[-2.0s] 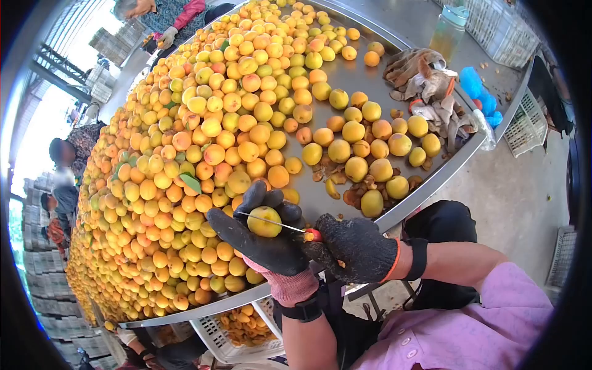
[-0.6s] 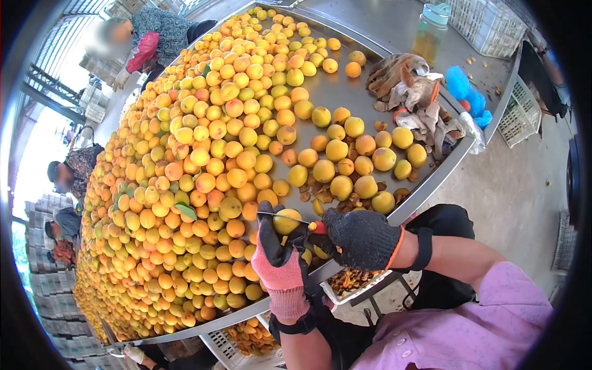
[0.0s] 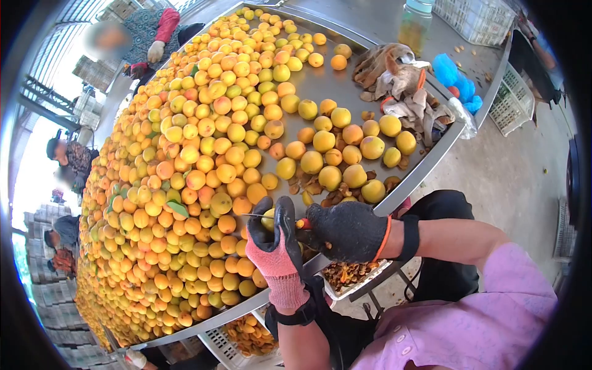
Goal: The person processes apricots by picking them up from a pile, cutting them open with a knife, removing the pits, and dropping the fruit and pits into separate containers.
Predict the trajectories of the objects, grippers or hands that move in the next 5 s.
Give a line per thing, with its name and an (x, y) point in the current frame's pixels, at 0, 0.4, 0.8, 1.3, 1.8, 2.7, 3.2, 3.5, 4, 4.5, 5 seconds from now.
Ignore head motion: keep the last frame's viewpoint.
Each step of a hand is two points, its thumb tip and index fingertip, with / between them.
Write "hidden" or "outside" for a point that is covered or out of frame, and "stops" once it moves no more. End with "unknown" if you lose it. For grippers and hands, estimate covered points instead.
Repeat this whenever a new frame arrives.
red-handled curved knife: (292, 222) (290, 239) (290, 231) (288, 221) (289, 240) (282, 227) (286, 217) (280, 230) stops
yellow-green apricot: (273, 220) (271, 235) (267, 230) (271, 213) (269, 234) (269, 225) (268, 211) (264, 222) (262, 222) (264, 229) (263, 228)
left hand: (280, 210)/(272, 203) (283, 230)/(271, 216) (272, 237)/(259, 210) (276, 225)/(269, 202) (273, 228)/(269, 220) (261, 230)/(261, 204) (249, 211)/(269, 194) (259, 214)/(263, 197) (255, 233)/(241, 209) (252, 244)/(247, 208) (258, 238)/(243, 217)
right hand: (316, 241)/(317, 222) (309, 277)/(294, 259) (306, 246)/(312, 232) (310, 240)/(317, 223) (304, 262)/(307, 251) (290, 249)/(301, 235) (295, 240)/(302, 224) (299, 253)/(286, 225) (281, 252)/(277, 236) (280, 261)/(286, 242) (294, 258)/(300, 244)

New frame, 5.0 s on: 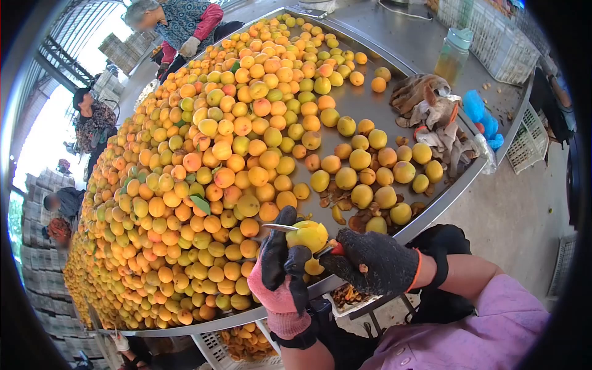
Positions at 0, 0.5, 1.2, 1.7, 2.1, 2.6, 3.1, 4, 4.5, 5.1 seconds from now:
red-handled curved knife: (319, 240) (323, 230) (311, 252) (352, 228) (320, 228) (305, 237) (345, 193) (419, 297) (405, 350) (492, 301)
yellow-green apricot: (306, 237) (308, 221) (301, 245) (267, 254) (319, 245) (319, 251) (336, 245) (398, 326) outside (401, 362)
left hand: (303, 247)/(283, 223) (307, 222)/(298, 208) (288, 236)/(300, 226) (283, 249)/(262, 227) (341, 244)/(320, 226) (337, 255)/(312, 229) (349, 251)/(329, 224) (210, 357)/(182, 365) (397, 354)/outside (413, 337)/(394, 358)
right hand: (333, 269)/(339, 256) (344, 252)/(339, 235) (320, 279)/(314, 264) (347, 261)/(344, 236) (321, 264)/(316, 233) (310, 273)/(307, 240) (333, 235)/(324, 223) (415, 330)/(398, 304) outside (471, 332)/(472, 319)

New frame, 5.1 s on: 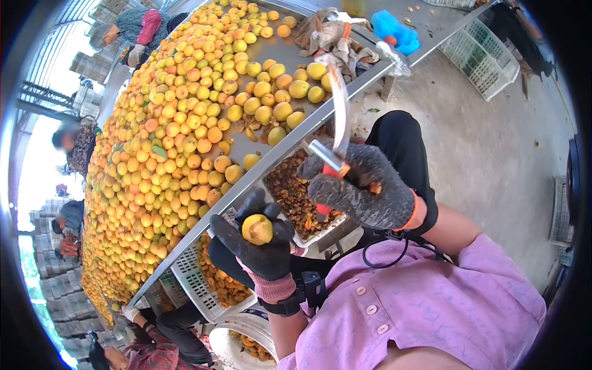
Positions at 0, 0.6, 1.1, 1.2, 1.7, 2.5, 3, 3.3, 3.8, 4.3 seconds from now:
red-handled curved knife: (337, 157) (396, 182) (362, 172) (347, 149) (246, 117) (225, 131) (226, 107) (220, 158) (249, 93) hidden
yellow-green apricot: (257, 229) (299, 219) (282, 214) (273, 207) (211, 160) (209, 169) (224, 163) (218, 156) (208, 142) hidden
left hand: (279, 211)/(224, 204) (317, 208)/(271, 185) (296, 202)/(249, 184) (290, 198)/(244, 172) (230, 151)/(204, 132) (226, 161)/(202, 143) (235, 154)/(224, 140) (225, 148)/(229, 141) (191, 130)/(204, 124) (213, 125)/(220, 118)
right hand: (318, 196)/(306, 174) (359, 207)/(352, 188) (323, 183)/(318, 178) (311, 168)/(307, 165) (215, 138)/(220, 136) (199, 147)/(211, 147) (207, 129)/(217, 133) (210, 158)/(208, 149) (218, 115)/(224, 115) (224, 176)/(213, 144)

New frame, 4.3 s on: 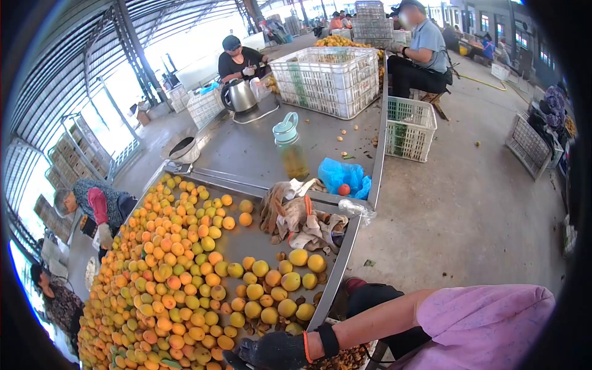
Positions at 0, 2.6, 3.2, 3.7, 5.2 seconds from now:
red-handled curved knife: hidden hidden (247, 350) (246, 342) (356, 362)
yellow-green apricot: hidden hidden (253, 367) (240, 364) hidden
left hand: (234, 346)/(232, 333) (250, 359)/(254, 344) (259, 357)/(237, 350) (252, 365)/(235, 356) outside
right hand: outside/(244, 362) (258, 364)/(254, 360) (248, 360)/(244, 354) (242, 360)/(239, 356) (354, 353)/(345, 360)

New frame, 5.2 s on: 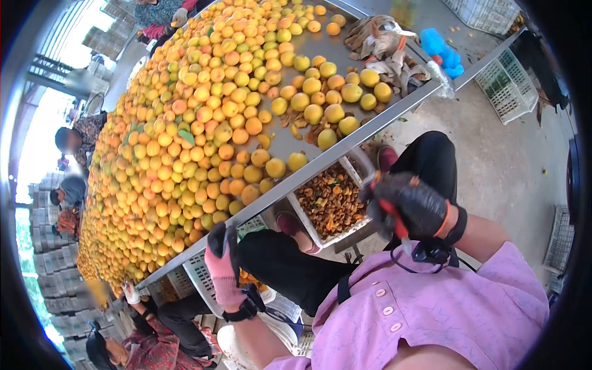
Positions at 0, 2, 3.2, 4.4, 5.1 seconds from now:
red-handled curved knife: (379, 190) (315, 109) (256, 152) (269, 152) (275, 136)
orange apricot: hidden (261, 134) (247, 154) (246, 134) (257, 125)
left hand: (229, 233)/(216, 226) (266, 127)/(257, 118) (245, 147)/(239, 140) (212, 130)/(247, 117) (245, 122)/(257, 116)
right hand: (387, 174)/(368, 183) (320, 120)/(317, 118) (267, 175)/(268, 153) (274, 172)/(276, 160) (284, 158)/(282, 147)

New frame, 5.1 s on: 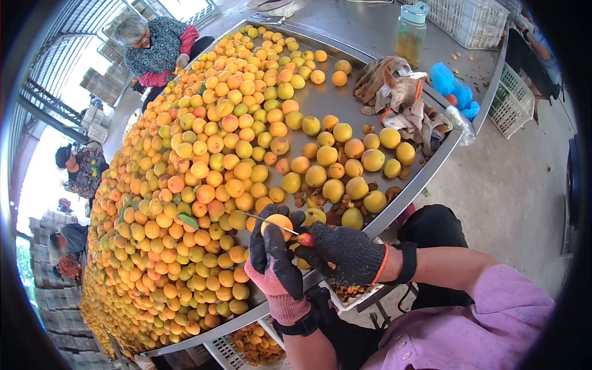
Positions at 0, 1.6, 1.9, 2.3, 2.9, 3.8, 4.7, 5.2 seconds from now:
red-handled curved knife: (297, 234) (303, 234) (297, 236) (287, 228) (292, 174) (355, 218) (316, 271) (325, 227)
orange apricot: (277, 228) (282, 237) (284, 239) (289, 239) (282, 229) (277, 229) (271, 215) (253, 245)
left hand: (262, 230)/(273, 213) (286, 226)/(288, 225) (278, 244)/(282, 235) (297, 255)/(278, 227) (276, 222)/(287, 209) (265, 220)/(273, 208) (262, 215)/(277, 211) (230, 241)/(250, 233)
right hand: (311, 260)/(306, 246) (321, 266)/(324, 241) (322, 263)/(309, 246) (296, 260)/(284, 227) (288, 198)/(294, 199) (320, 234)/(316, 223) (309, 269)/(299, 253) (310, 233)/(311, 217)

